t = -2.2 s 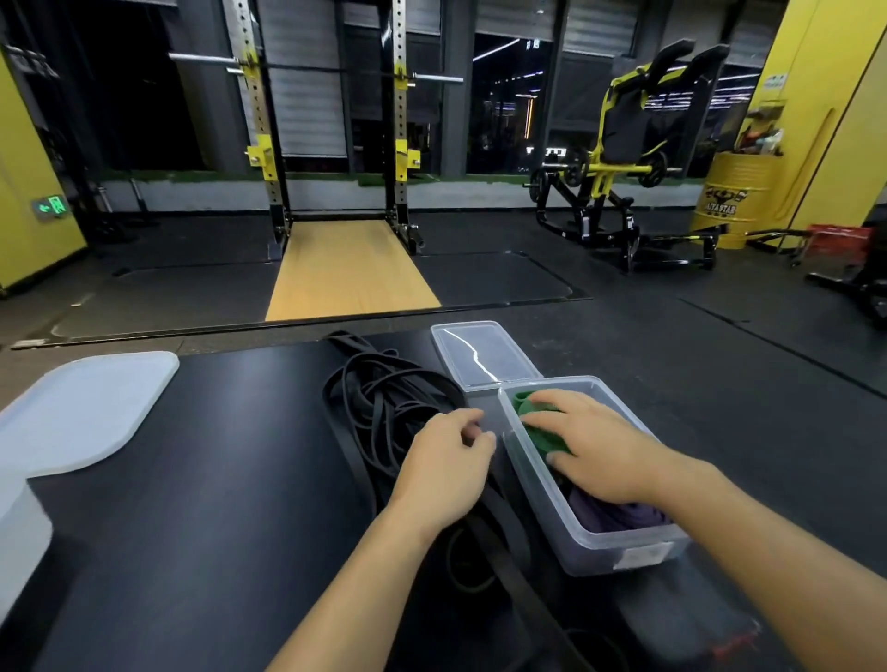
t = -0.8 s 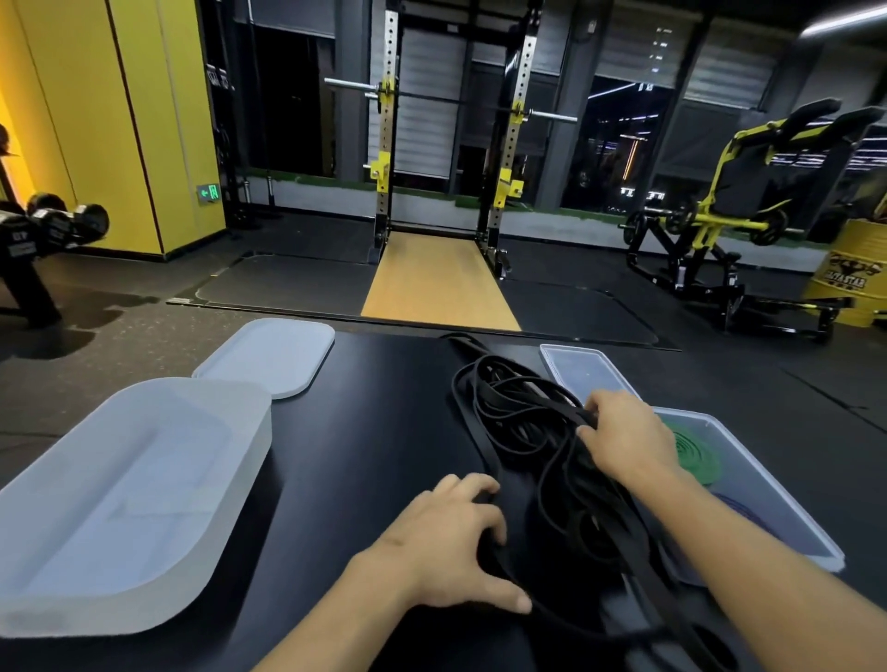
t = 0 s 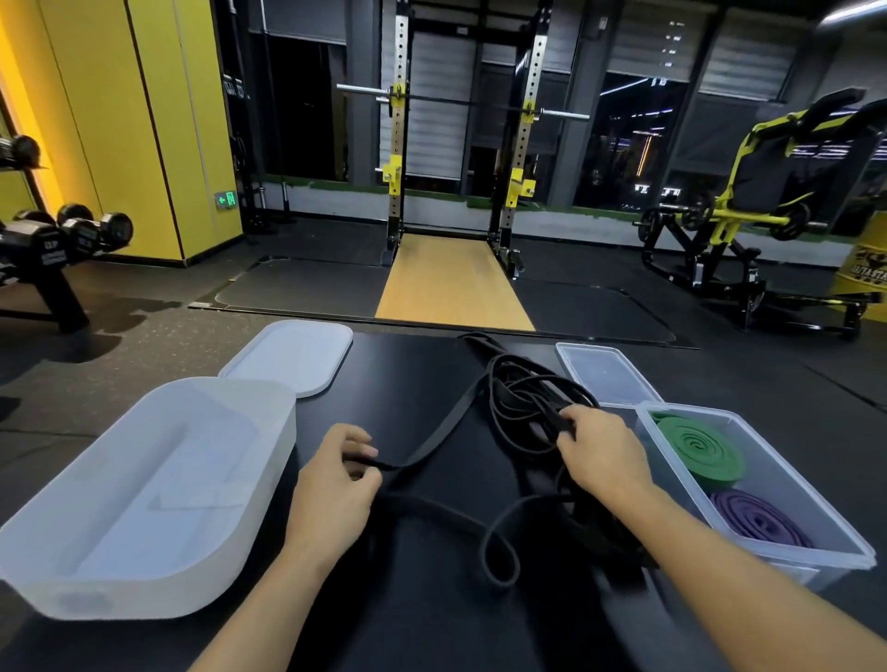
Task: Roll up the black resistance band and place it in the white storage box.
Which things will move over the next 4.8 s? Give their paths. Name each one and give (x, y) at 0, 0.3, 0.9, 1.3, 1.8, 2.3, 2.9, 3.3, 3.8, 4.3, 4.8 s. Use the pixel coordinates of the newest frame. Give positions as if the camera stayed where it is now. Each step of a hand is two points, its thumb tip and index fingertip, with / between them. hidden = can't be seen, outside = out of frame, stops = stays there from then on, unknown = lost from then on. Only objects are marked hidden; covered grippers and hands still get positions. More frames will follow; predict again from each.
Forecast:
narrow black resistance band: (437, 436) (478, 445) (450, 415) (409, 413) (388, 458) (413, 479) (370, 465) (350, 483) (359, 471) (359, 452) (373, 430)
wide black resistance band: (589, 485) (595, 465) (586, 513) (586, 513) (592, 443) (597, 464) (597, 464) (597, 464) (563, 448) (541, 401) (541, 401)
left hand: (370, 473)/(374, 448) (430, 467)/(435, 454) (425, 344)/(441, 384) (377, 312)/(392, 341) (350, 342)/(362, 364) (435, 491)/(405, 502) (369, 439)/(382, 442) (330, 441)/(340, 464) (326, 440)/(342, 427) (352, 445)/(353, 433) (387, 454)/(386, 433)
right hand: (568, 429)/(565, 410) (589, 315)/(583, 303) (506, 345)/(494, 349) (372, 577)/(360, 501) (544, 477)/(553, 478) (478, 448)/(495, 431) (469, 442)/(464, 436) (415, 497)/(404, 476) (536, 431)/(553, 420) (464, 448)/(457, 438) (445, 358)/(419, 326)

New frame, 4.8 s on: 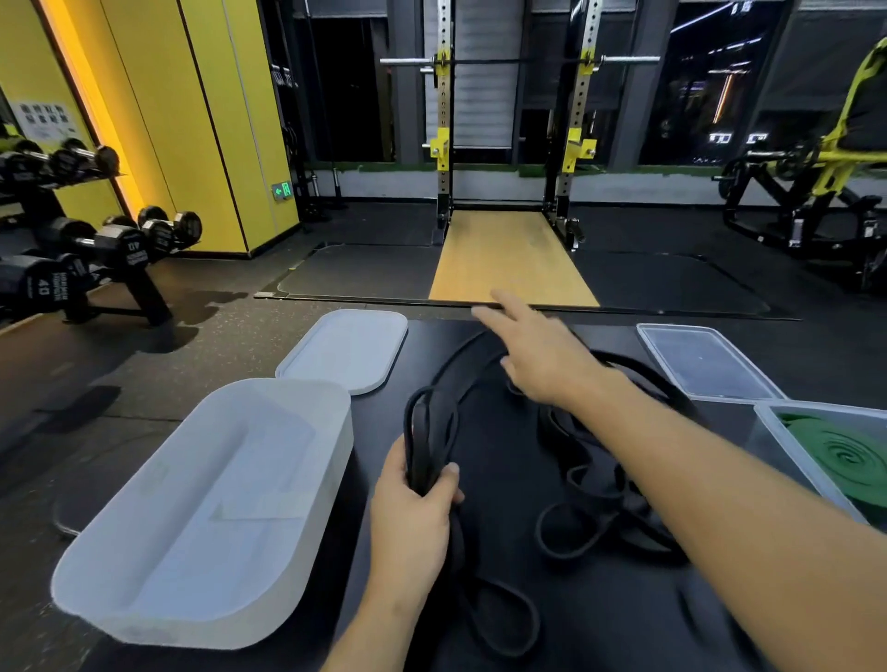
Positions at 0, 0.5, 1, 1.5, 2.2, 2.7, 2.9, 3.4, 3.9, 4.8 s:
narrow black resistance band: (437, 436) (449, 439) (458, 456) (472, 476) (482, 434) (499, 436) (486, 443) (474, 466) (477, 463) (487, 482)
wide black resistance band: (638, 402) (638, 402) (655, 433) (657, 448) (677, 448) (687, 462) (680, 443) (714, 501) (720, 492) (702, 497)
left hand: (453, 466)/(451, 442) (476, 463)/(440, 422) (437, 455)/(398, 409) (419, 434)/(378, 401) (432, 491)/(458, 440) (462, 478)/(483, 455) (460, 522)/(492, 499) (532, 602)/(521, 551) (498, 588)/(516, 558) (466, 576)/(482, 566)
right hand: (513, 351)/(482, 314) (527, 451)/(529, 429) (557, 463)/(544, 454) (625, 539)/(607, 486) (554, 447)/(532, 428) (573, 601)/(596, 551) (660, 510)/(637, 493) (533, 591)/(525, 571) (629, 537)/(605, 535) (538, 568)/(521, 547)

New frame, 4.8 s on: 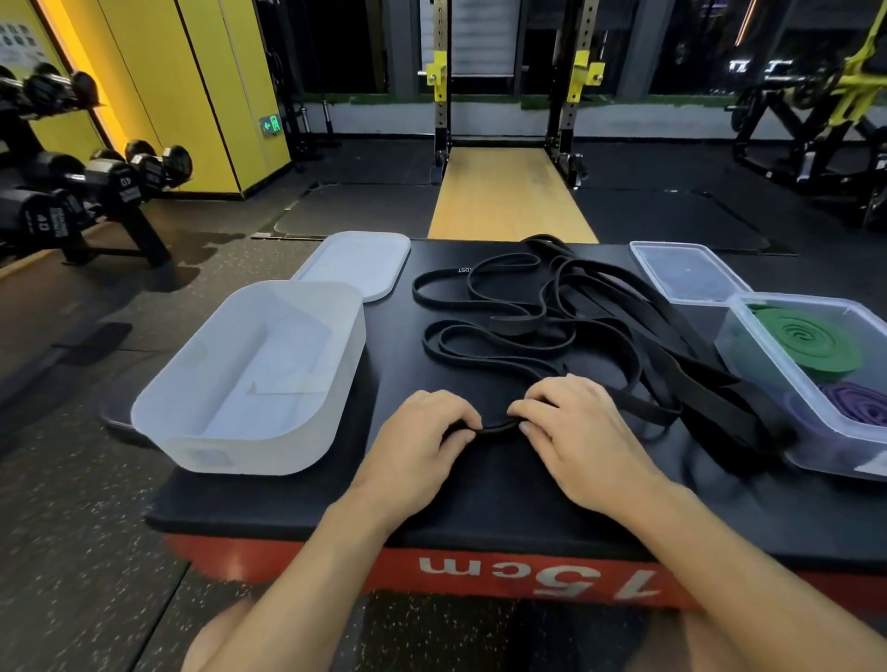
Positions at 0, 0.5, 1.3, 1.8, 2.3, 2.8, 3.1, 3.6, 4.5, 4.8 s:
left hand: (467, 429)/(481, 421) (448, 414)/(468, 404) (459, 420)/(471, 413) (460, 422)/(475, 419) (463, 422)/(474, 424) (459, 418)/(472, 419) (456, 427)/(471, 436) (477, 456)/(483, 427) (452, 455)/(466, 382) (471, 439)/(468, 417)
right hand: (528, 423)/(514, 410) (484, 436)/(467, 417) (509, 424)/(492, 413) (486, 445)/(476, 429) (488, 437)/(475, 427) (497, 435)/(477, 423) (496, 437)/(478, 432) (489, 438)/(478, 426) (479, 454)/(477, 453) (477, 466)/(478, 429)

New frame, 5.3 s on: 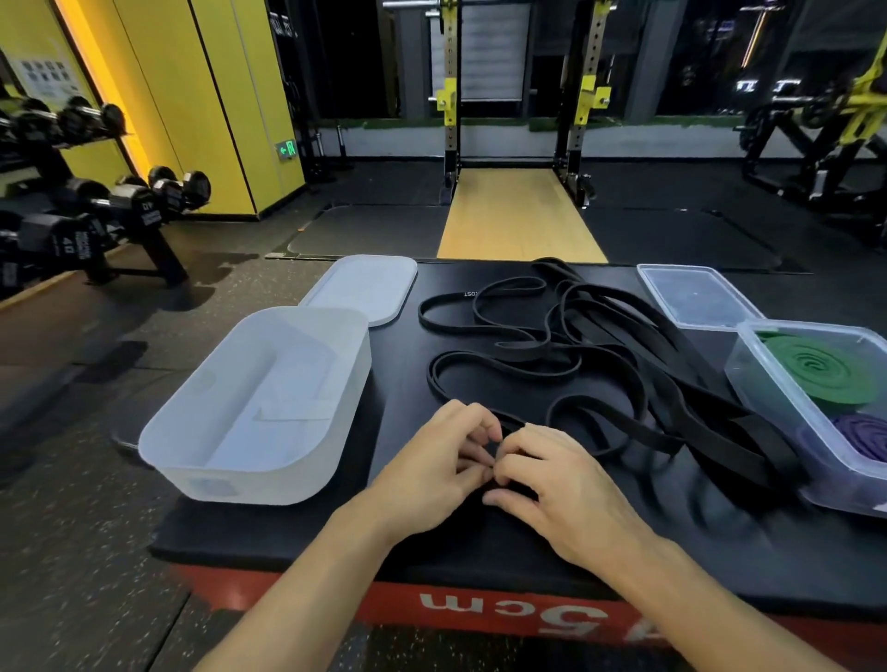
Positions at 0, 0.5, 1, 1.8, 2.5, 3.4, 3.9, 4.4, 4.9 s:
left hand: (486, 463)/(503, 442) (490, 467)/(506, 436) (489, 449)/(494, 456) (485, 445)/(481, 445) (485, 456)/(489, 443) (489, 461)/(511, 451) (496, 475)/(505, 457) (490, 474)/(499, 472) (482, 475)/(490, 478)
right hand: (484, 496)/(498, 489) (498, 489)/(490, 464) (491, 466)/(481, 443) (496, 462)/(474, 435) (518, 461)/(495, 451) (529, 460)/(509, 450) (505, 465)/(500, 459) (504, 471)/(485, 439) (496, 476)/(496, 464)

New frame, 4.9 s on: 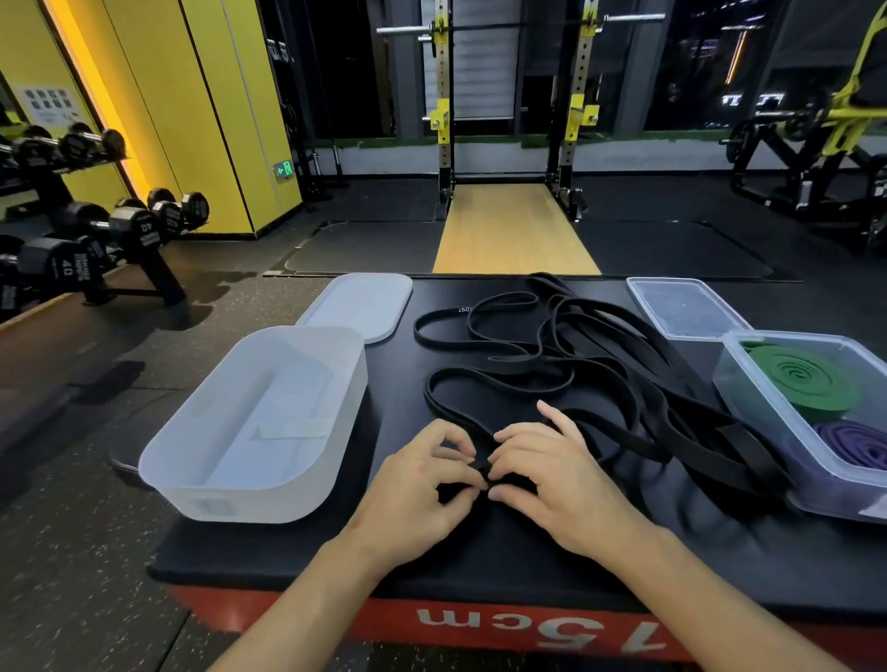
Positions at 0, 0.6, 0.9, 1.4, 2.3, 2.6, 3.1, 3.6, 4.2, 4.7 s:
narrow black resistance band: (482, 388) (482, 391) (481, 392) (486, 392) (488, 395) (488, 396) (497, 392) (493, 397) (516, 409) (520, 411)
left hand: (478, 488)/(486, 491) (488, 493)/(482, 496) (482, 492)/(484, 483) (482, 494)/(491, 491) (494, 499)/(487, 499) (488, 499)/(490, 488) (466, 488)/(479, 472) (478, 474)/(479, 477) stops
right hand: (492, 489)/(492, 478) (512, 479)/(493, 469) (510, 474)/(491, 467) (503, 496)/(505, 489) (522, 483)/(511, 486) (509, 489)/(514, 490) (479, 494)/(485, 471) (500, 485)/(498, 477) (549, 457)/(547, 445) (581, 453)/(575, 439)

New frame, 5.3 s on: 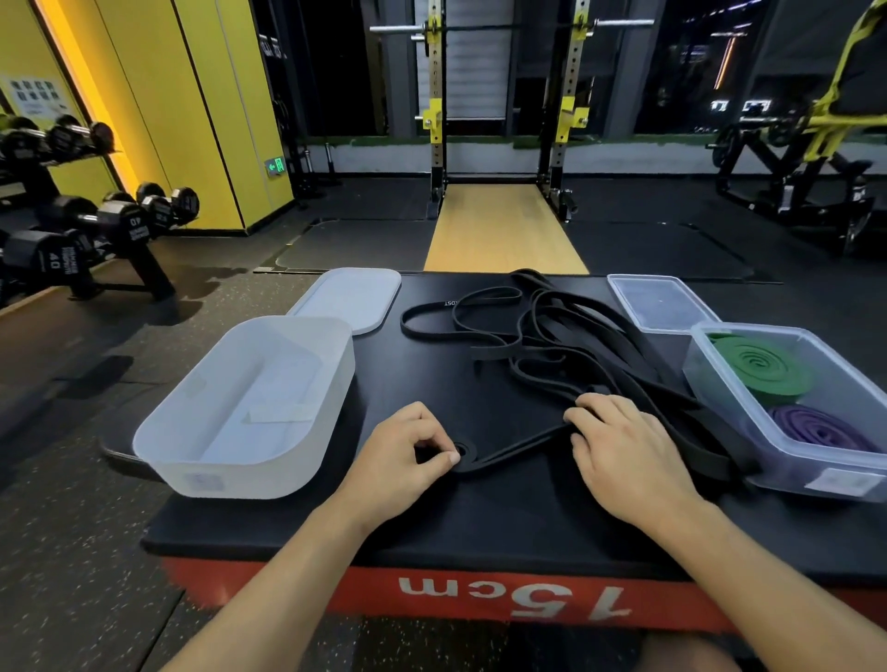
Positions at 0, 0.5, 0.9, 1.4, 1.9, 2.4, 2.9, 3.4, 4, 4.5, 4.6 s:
narrow black resistance band: (524, 395) (541, 411) (523, 414) (534, 426) (539, 429) (519, 421) (536, 419) (512, 420) (518, 402) (517, 392) (516, 390)
wide black resistance band: (651, 381) (642, 374) (660, 381) (644, 374) (670, 391) stops
left hand: (456, 454)/(455, 462) (455, 455)/(454, 462) (455, 455)/(453, 461) (456, 455)/(455, 461) (456, 454)/(454, 460) (456, 454)/(454, 459) (455, 454)/(454, 462) (456, 454)/(455, 460) (455, 454)/(454, 460) (477, 474)/(455, 462) (475, 478)/(456, 461)
right hand: (582, 442)/(578, 421) (671, 440)/(663, 427) (575, 425)/(563, 392) (606, 457)/(614, 432) (615, 449)/(612, 451) (534, 377)/(567, 321) (568, 415)/(571, 397) (527, 401)/(549, 363) (509, 490)/(504, 485) (491, 446)/(481, 447) (487, 447)/(476, 448)

